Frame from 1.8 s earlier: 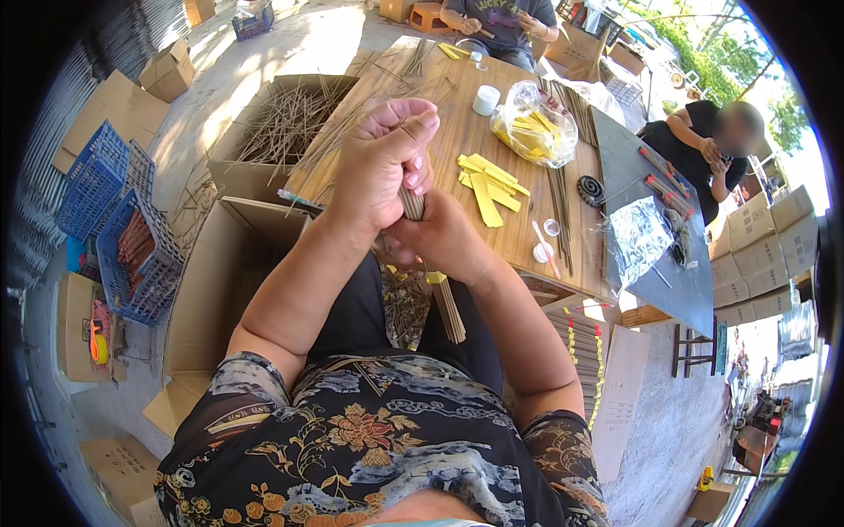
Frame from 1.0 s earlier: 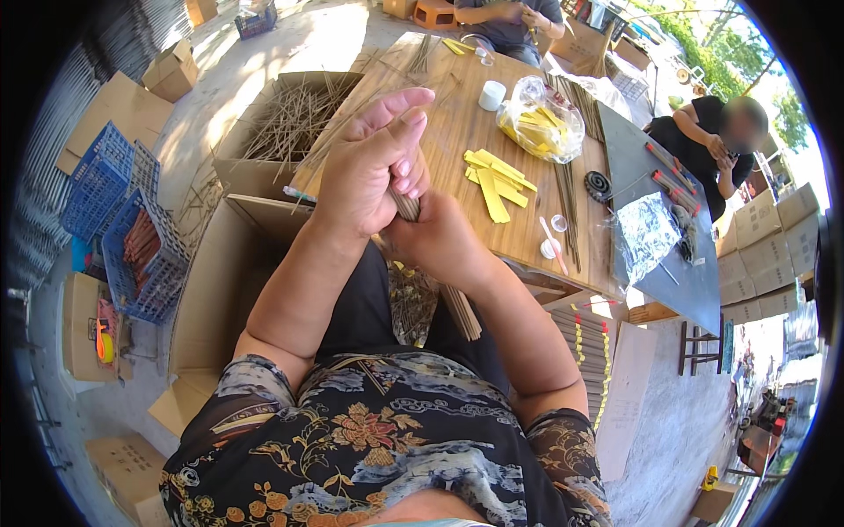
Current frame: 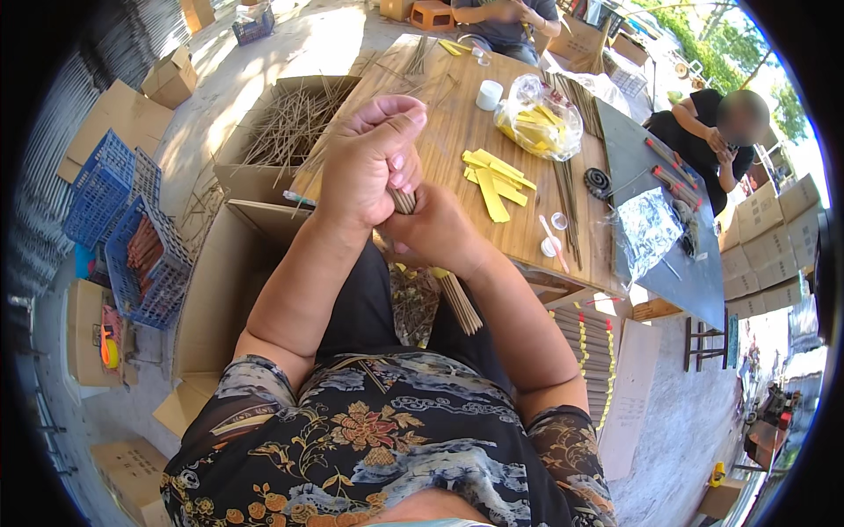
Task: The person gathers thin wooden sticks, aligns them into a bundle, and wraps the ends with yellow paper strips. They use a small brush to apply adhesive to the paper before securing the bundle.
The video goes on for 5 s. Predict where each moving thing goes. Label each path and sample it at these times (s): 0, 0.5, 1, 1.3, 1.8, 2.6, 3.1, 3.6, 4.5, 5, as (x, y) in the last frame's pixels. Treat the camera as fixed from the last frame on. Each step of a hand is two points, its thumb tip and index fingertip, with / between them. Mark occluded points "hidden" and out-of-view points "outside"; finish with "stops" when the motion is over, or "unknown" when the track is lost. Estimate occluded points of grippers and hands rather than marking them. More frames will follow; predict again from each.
bundle of thin brown sticks: (422, 237) (429, 214) (402, 187) (406, 183) (440, 169) (382, 319) (386, 309) (375, 265) (353, 253) (365, 235)
yellow paper strip: hidden hidden hidden hidden hidden hidden hidden (486, 189) (488, 198) (460, 200)
left hand: (415, 111)/(415, 108) (309, 85)/(367, 65) (440, 159)/(429, 150) (451, 152)/(455, 163) (471, 177)/(447, 163) (455, 244)/(460, 269) (444, 245)/(445, 272) (423, 212)/(421, 235) (404, 190)/(406, 216) (401, 157)/(419, 169)
right hand: (381, 215)/(390, 217) (395, 195)/(399, 184) (399, 197)/(402, 174) (397, 202)/(409, 168) (478, 195)/(493, 157) (458, 229)/(452, 241) (452, 257)/(439, 240) (482, 197)/(495, 201) (491, 199)/(495, 206) (467, 201)/(466, 203)

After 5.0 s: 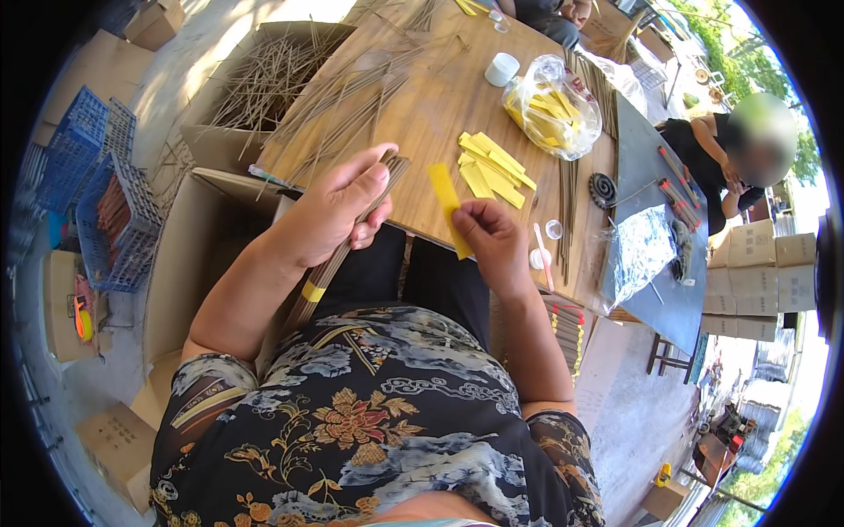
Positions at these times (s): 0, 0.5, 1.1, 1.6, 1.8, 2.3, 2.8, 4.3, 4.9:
bundle of thin brown sticks: (332, 261) (353, 289) (359, 315) (357, 311) (358, 311) (362, 310) (373, 320) (406, 327) (402, 338)
yellow paper strip: (450, 208) (434, 235) (447, 267) (436, 258) (434, 259) (439, 258) (442, 265) (426, 264) (450, 279)
left hand: (383, 166)/(405, 175) (425, 196)/(430, 219) (437, 263)/(442, 260) (425, 257)/(435, 244) (423, 257)/(435, 241) (422, 255)/(437, 238) (424, 249)/(447, 259) (448, 286)/(438, 234) (456, 301)/(474, 274)
right hand: (459, 212)/(457, 212) (431, 248)/(439, 233) (454, 276)/(447, 271) (438, 266)/(434, 274) (436, 268)/(432, 275) (437, 265)/(434, 275) (436, 272)/(444, 277) (457, 311)/(443, 290) (466, 321)/(454, 298)

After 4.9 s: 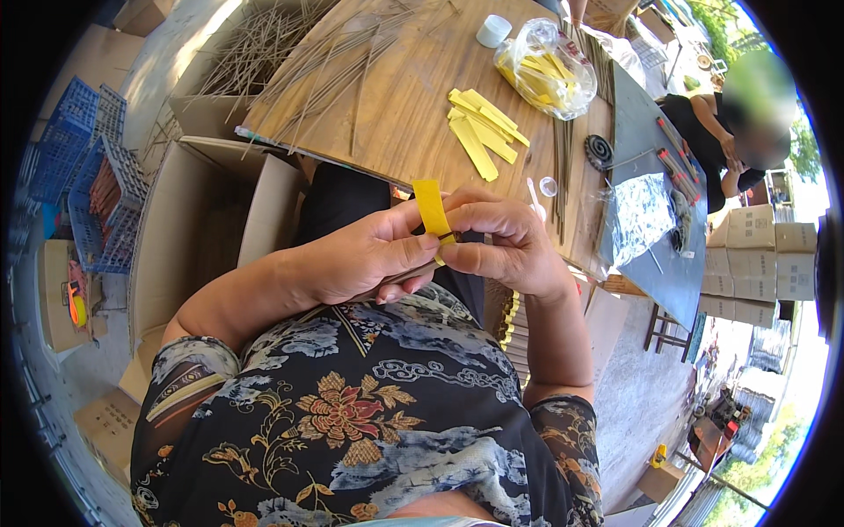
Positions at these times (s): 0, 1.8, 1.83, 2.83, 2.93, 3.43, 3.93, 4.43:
bundle of thin brown sticks: (382, 281) (395, 238) (396, 239) (384, 296) (383, 293) (408, 277) (421, 262) (422, 213)
yellow paper strip: (434, 216) (416, 224) (417, 224) (411, 284) (415, 278) (422, 265) (429, 260) (444, 180)
left hand: (440, 239)/(461, 217) (404, 225)/(407, 204) (400, 227)/(405, 205) (401, 264)/(434, 278) (402, 256)/(434, 267) (424, 259)/(433, 253) (439, 267)/(438, 254) (457, 203)/(446, 158)
right hand: (452, 259)/(438, 235) (414, 246)/(423, 231) (415, 245)/(422, 232) (424, 304)/(452, 254) (422, 302)/(446, 238) (419, 296)/(446, 242) (438, 288)/(456, 216) (532, 220)/(538, 228)

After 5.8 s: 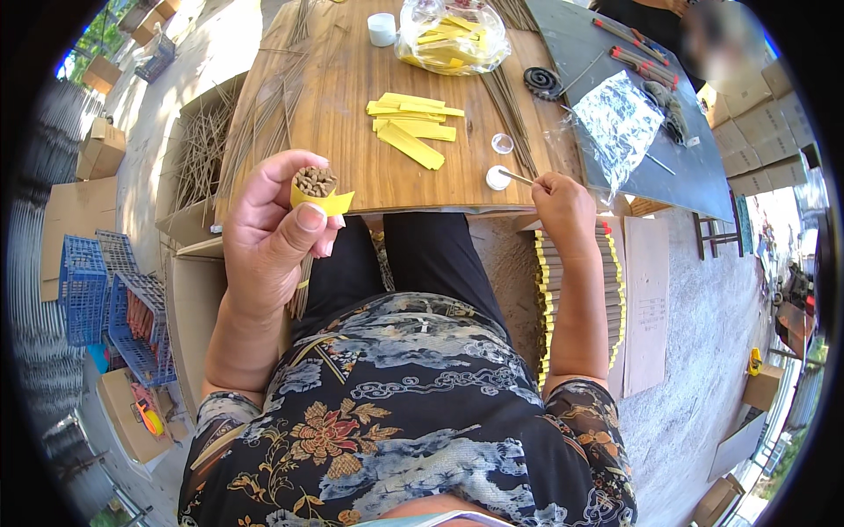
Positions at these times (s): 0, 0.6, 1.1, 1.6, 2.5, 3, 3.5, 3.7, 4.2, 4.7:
bundle of thin brown sticks: (305, 250) (284, 257) (277, 260) (277, 261) (281, 256) (267, 246) (301, 245) (307, 253) (342, 243) (329, 290)
yellow paper strip: (320, 203) (283, 179) (265, 180) (266, 181) (266, 176) (250, 168) (322, 189) (336, 188) (369, 205) (362, 228)
pale pink glue applicator stick: (522, 179) (392, 161) (330, 196) (337, 189) (340, 178) (452, 151) (494, 171) (495, 169) (498, 177) (498, 177)
left hand: (310, 207)/(323, 162) (246, 178)/(280, 144) (240, 176)/(271, 144) (240, 178)/(269, 145) (226, 174)/(279, 151) (220, 178)/(257, 140) (320, 191)/(328, 168) (332, 189)/(337, 166) (363, 212)/(378, 181) (333, 237)/(386, 217)
right hand: (542, 186)/(540, 188) (437, 175)/(426, 176) (378, 197)/(369, 194) (390, 193)/(378, 193) (390, 207)/(382, 168) (483, 181)/(486, 161) (502, 185)/(505, 178) (504, 187)/(512, 174) (352, 248)/(399, 190) (368, 253)/(405, 218)

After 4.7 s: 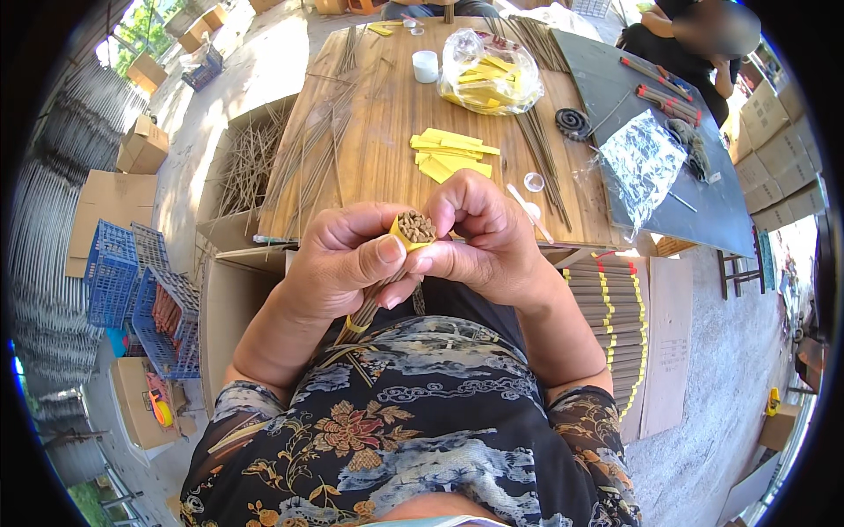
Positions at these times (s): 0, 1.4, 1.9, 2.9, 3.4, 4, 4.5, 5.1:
bundle of thin brown sticks: (376, 290) (374, 216) (371, 180) (392, 173) (385, 192) (408, 156) (388, 179) (319, 189)
yellow paper strip: (409, 241) (343, 146) (348, 147) (351, 72) (345, 59) (549, 63) (575, 237) (429, 305)
left hand: (387, 243)/(429, 235) (374, 134)/(375, 153) (375, 125)/(381, 144) (377, 73)/(391, 91) (373, 52)/(402, 69) (443, 238)/(421, 167) (268, 130)/(281, 130) (239, 109)/(284, 92)
right hand: (412, 262)/(445, 237) (354, 226)/(348, 188) (360, 203)/(374, 160) (359, 159)/(383, 160) (354, 171)/(353, 186) (487, 69)/(469, 72) (358, 251)/(363, 109) (353, 263)/(370, 266)

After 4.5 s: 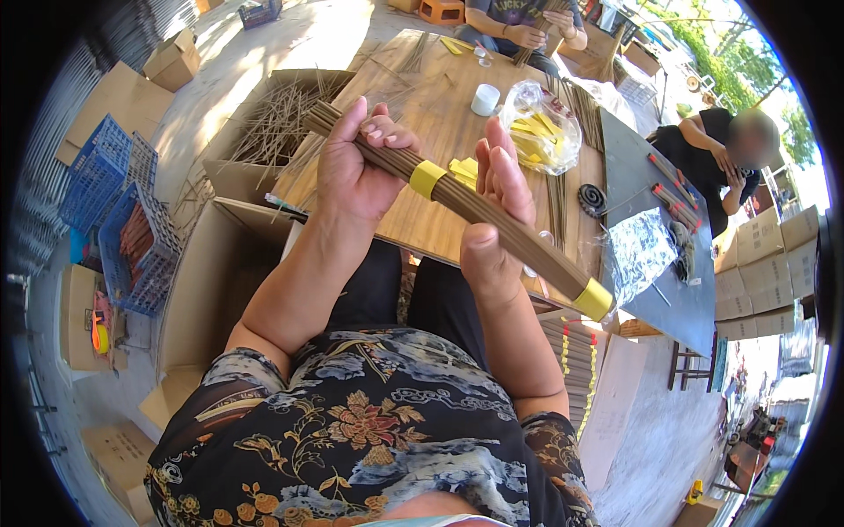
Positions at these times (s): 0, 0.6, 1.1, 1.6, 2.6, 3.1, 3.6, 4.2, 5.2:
bundle of thin brown sticks: (455, 196) (403, 181) (406, 158) (401, 172) (396, 180) (402, 166) (388, 179) (405, 168) hidden
yellow paper strip: (595, 300) (470, 322) hidden hidden (452, 332) (449, 330) (445, 329) (460, 293) hidden
left hand: (362, 99)/(376, 106) (356, 65)/(406, 74) (408, 178)/(429, 164) (412, 182)/(426, 170) (373, 167)/(428, 188) (417, 178)/(428, 174) (394, 167)/(402, 196) (404, 129)/(396, 170) unknown
right hand: (454, 257)/(508, 140) (406, 261)/(414, 270) (418, 224)/(439, 215) (409, 232)/(428, 216) (396, 263)/(415, 276) (414, 226)/(430, 210) (383, 260)/(405, 276) (463, 254)/(436, 246) (575, 194)/(592, 190)

